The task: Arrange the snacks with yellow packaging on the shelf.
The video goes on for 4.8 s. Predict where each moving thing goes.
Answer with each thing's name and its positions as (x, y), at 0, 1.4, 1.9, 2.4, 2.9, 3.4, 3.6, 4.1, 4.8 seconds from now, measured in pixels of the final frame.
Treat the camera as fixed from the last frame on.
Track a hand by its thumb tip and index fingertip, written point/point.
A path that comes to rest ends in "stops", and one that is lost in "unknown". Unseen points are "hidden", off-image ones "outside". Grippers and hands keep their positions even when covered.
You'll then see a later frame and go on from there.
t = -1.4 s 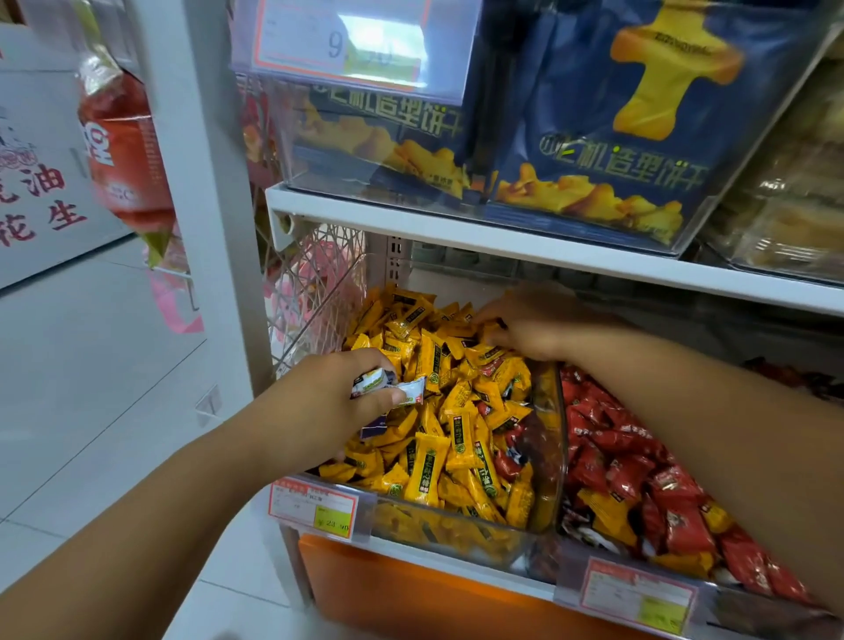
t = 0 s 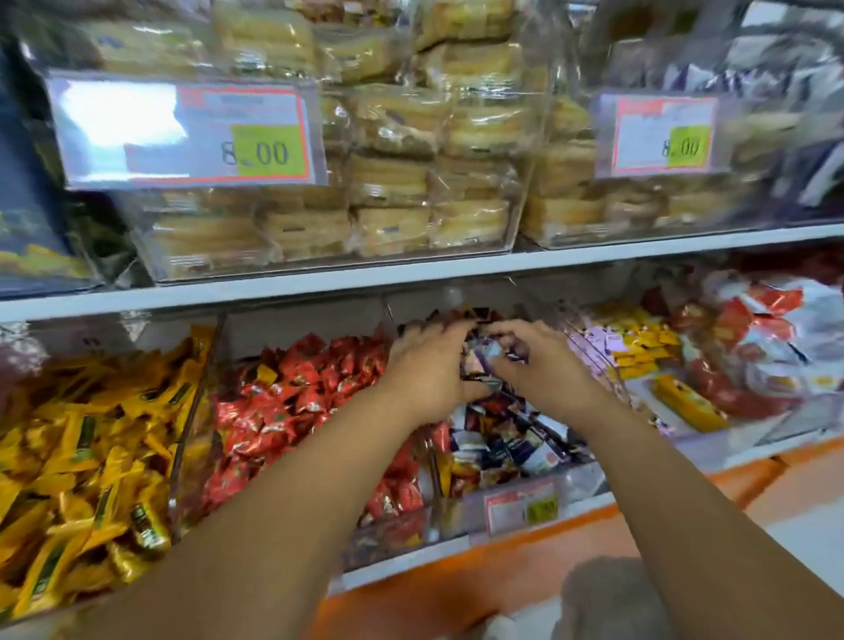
red wrapped candy: (182, 507) (182, 507) (186, 511) (153, 438) hidden hidden hidden hidden hidden
red wrapped candy: hidden hidden hidden hidden hidden (178, 463) (178, 463) (193, 455) (117, 403)
left hand: (491, 381)/(476, 318) (191, 521)/(211, 467) (187, 503)/(194, 494) (163, 409)/(165, 415) (183, 438)/(199, 425) (147, 448)/(169, 430) (156, 444)/(168, 402) (200, 466)/(220, 409) (140, 419)/(130, 399)
right hand: (487, 358)/(481, 334) (190, 420)/(154, 419) (237, 416)/(212, 414) (176, 444)/(153, 404) (248, 406)/(253, 369) (209, 434)/(235, 399) (202, 431)/(211, 399) (211, 423)/(202, 379) (215, 425)/(198, 389)

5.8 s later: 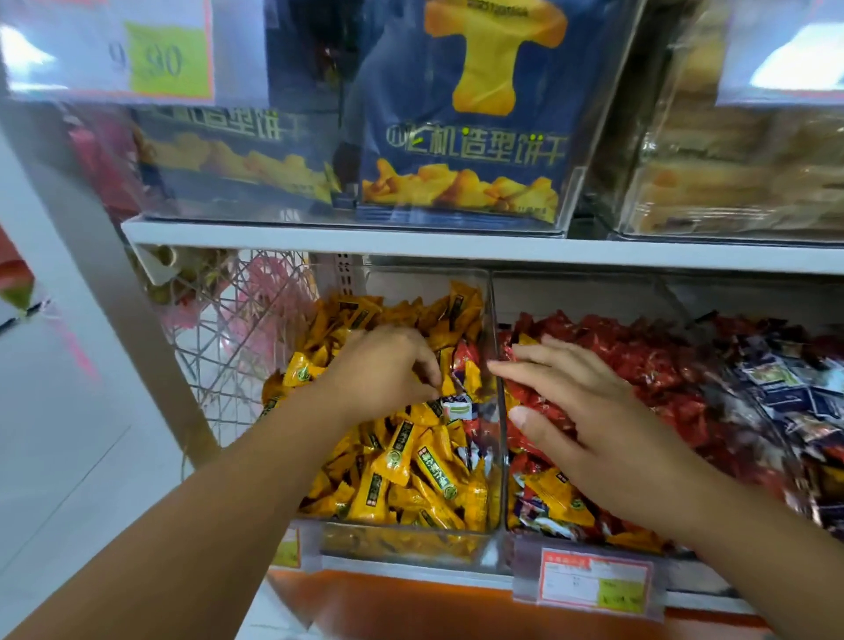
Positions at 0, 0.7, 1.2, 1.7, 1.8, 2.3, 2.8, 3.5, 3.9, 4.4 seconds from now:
red wrapped candy: (464, 356) (468, 360) (455, 335) (526, 358) stops
bunch of blue-and-white wrapped candies: hidden hidden hidden hidden hidden (452, 388) (455, 402) (450, 412) (424, 383) (459, 437)
left hand: (441, 391)/(440, 382) (479, 371)/(474, 342) (465, 327)/(457, 325) (512, 314)/(514, 291) (473, 345)/(480, 345) (470, 415)/(466, 352) (466, 401)/(453, 394) (468, 426)/(455, 394) (435, 395)/(443, 380) (479, 454)/(486, 428)
right hand: (517, 411)/(482, 363) (547, 387)/(516, 349) (552, 382)/(527, 344) (621, 366)/(598, 322) (604, 376)/(575, 337) (554, 380)/(529, 342) (543, 384)/(517, 349) (550, 389)/(523, 353) (549, 390)/(524, 354) (559, 392)/(534, 351)

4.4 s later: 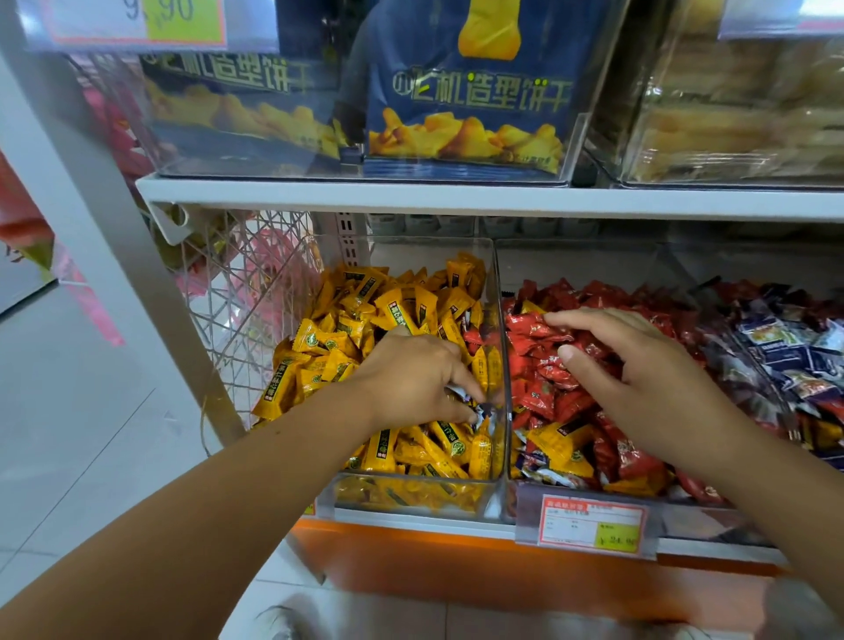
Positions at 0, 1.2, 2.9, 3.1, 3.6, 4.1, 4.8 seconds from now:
bunch of blue-and-white wrapped candies: (464, 399) (453, 357) hidden hidden hidden hidden hidden
red wrapped candy: hidden hidden hidden hidden hidden (310, 354) (279, 406)
left hand: (483, 414)/(490, 390) (469, 357)/(473, 358) (310, 480)/(317, 400) (285, 525)/(297, 475) unknown
right hand: (560, 350)/(537, 312) (567, 347)/(544, 310) (421, 355)/(401, 345) (285, 375)/(270, 349) (324, 382)/(333, 369) (312, 350)/(313, 345) (302, 313)/(289, 315)

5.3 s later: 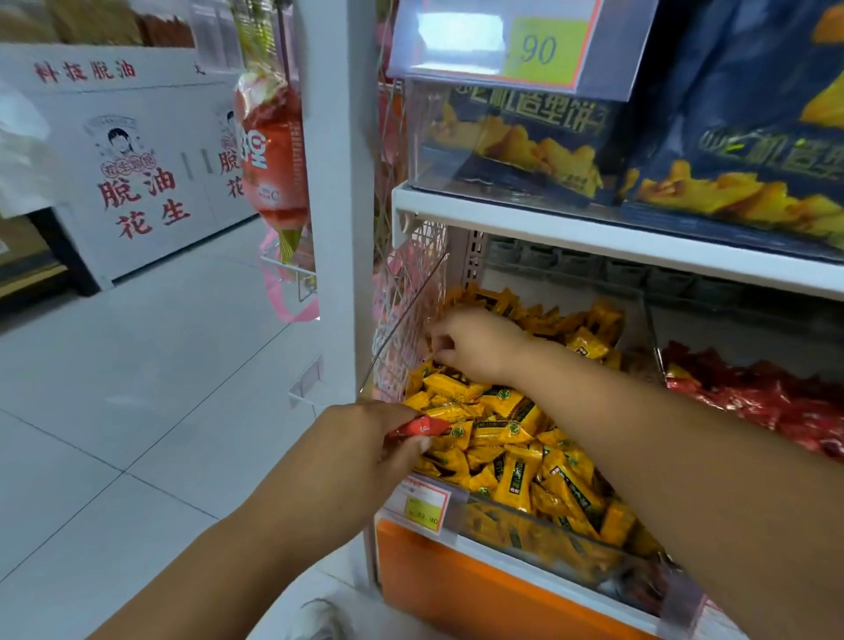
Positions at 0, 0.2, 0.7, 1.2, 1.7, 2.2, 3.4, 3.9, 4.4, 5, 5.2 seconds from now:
red wrapped candy: (421, 428) (425, 420) (766, 421) hidden hidden hidden hidden hidden hidden hidden hidden
blue-and-white wrapped candy: hidden (485, 345) outside hidden hidden hidden hidden hidden hidden hidden hidden
red wrapped candy: hidden hidden hidden hidden hidden hidden (410, 383) (410, 383) (417, 375) (439, 363) (439, 361)
yellow wrapped snack: hidden hidden hidden hidden hidden hidden (437, 407) (450, 366) hidden hidden hidden
left hand: (433, 427)/(423, 446) (433, 420)/(441, 421) (780, 437)/(789, 402) (771, 450)/(789, 398) (477, 457)/(479, 429) (392, 487)/(414, 444) (403, 490)/(423, 424) (401, 489)/(422, 418) (398, 491)/(415, 447) (404, 483)/(427, 423) (396, 492)/(425, 427)
right hand: (435, 349)/(437, 349) (484, 323)/(485, 329) outside outside (603, 393)/(580, 392) (446, 427)/(407, 388) (416, 430)/(413, 400) (417, 398)/(436, 376) (409, 380)/(415, 362) (441, 341)/(443, 348) (411, 357)/(405, 358)

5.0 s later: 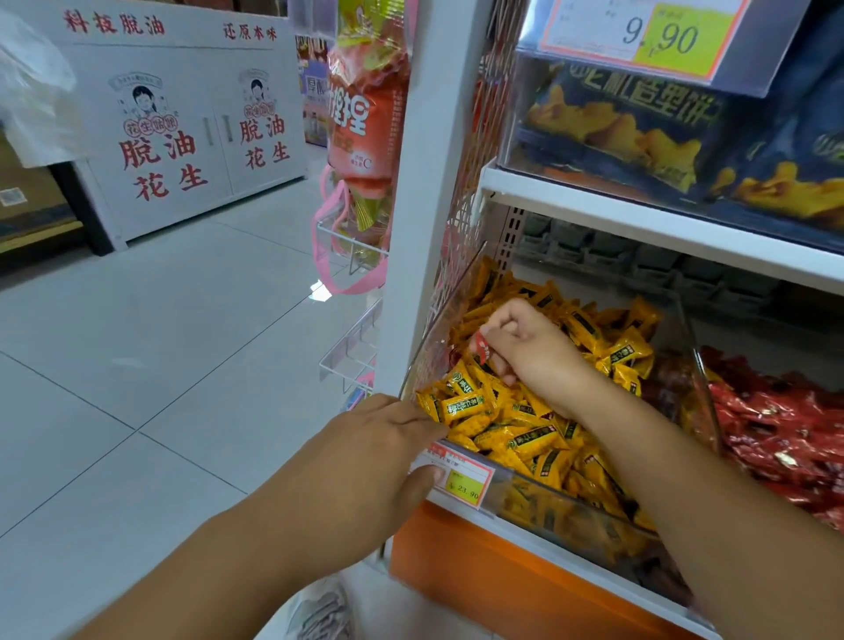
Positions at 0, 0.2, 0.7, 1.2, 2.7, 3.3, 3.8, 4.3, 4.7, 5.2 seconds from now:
red wrapped candy: (480, 347) (477, 346) (455, 354) hidden (536, 326) (489, 358) (494, 362) (552, 361) (483, 360) (723, 343)
left hand: (458, 455)/(478, 401) (454, 462)/(476, 405) (439, 469)/(448, 451) (450, 461)/(463, 424) (494, 460)/(509, 419) (469, 476)/(500, 426) (490, 460)/(509, 421) (542, 473)/(554, 425) (487, 457)/(510, 418) (571, 474)/(584, 425)
right hand: (482, 326)/(485, 333) (451, 338)/(442, 340) (455, 347)/(449, 330) (442, 356)/(448, 341) (546, 339)/(557, 339) (478, 370)/(459, 346) (475, 363)/(470, 366) (523, 370)/(504, 353) (475, 362)/(455, 349) (697, 337)/(691, 332)

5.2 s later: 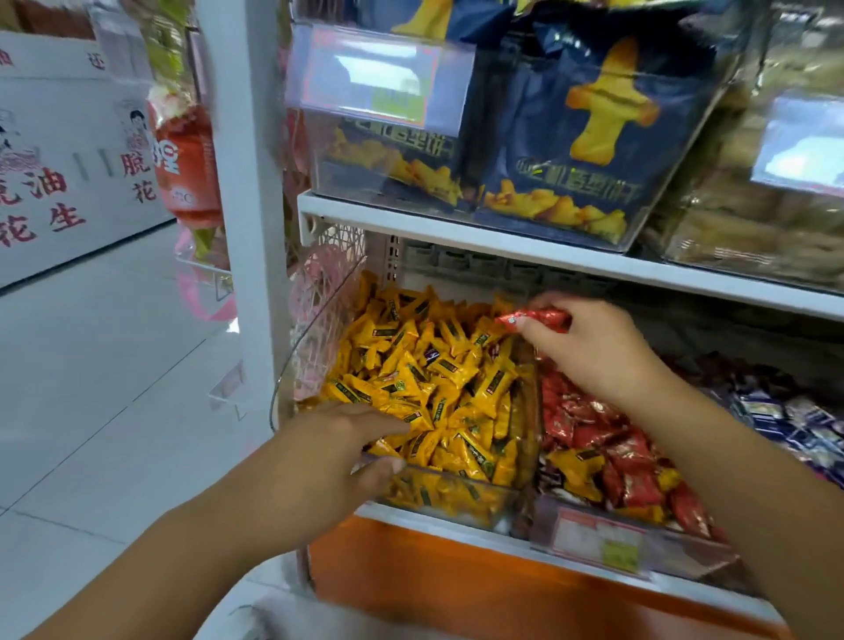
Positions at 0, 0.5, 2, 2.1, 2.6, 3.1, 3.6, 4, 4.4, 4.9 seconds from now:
red wrapped candy: hidden hidden hidden (317, 423) (318, 422) (391, 390) (431, 380) (411, 365) (552, 350) hidden
yellow wrapped snack: hidden hidden (329, 426) (333, 429) (341, 387) (426, 354) (471, 344) (463, 359) hidden hidden
left hand: (416, 447)/(431, 405) (371, 438)/(387, 406) (284, 456)/(310, 425) (282, 459)/(310, 423) (287, 449)/(313, 429) (420, 414)/(411, 338) (427, 376)/(435, 372) (429, 376)/(428, 363) (571, 361)/(570, 344) (560, 388)/(542, 328)
right hand: (515, 317)/(515, 314) (449, 405)/(418, 390) (316, 449)/(287, 433) (325, 448)/(292, 431) (320, 414)/(318, 400) (393, 382)/(397, 368) (439, 366)/(447, 356) (441, 367)/(437, 334) (610, 328)/(597, 318) (582, 428)/(576, 363)

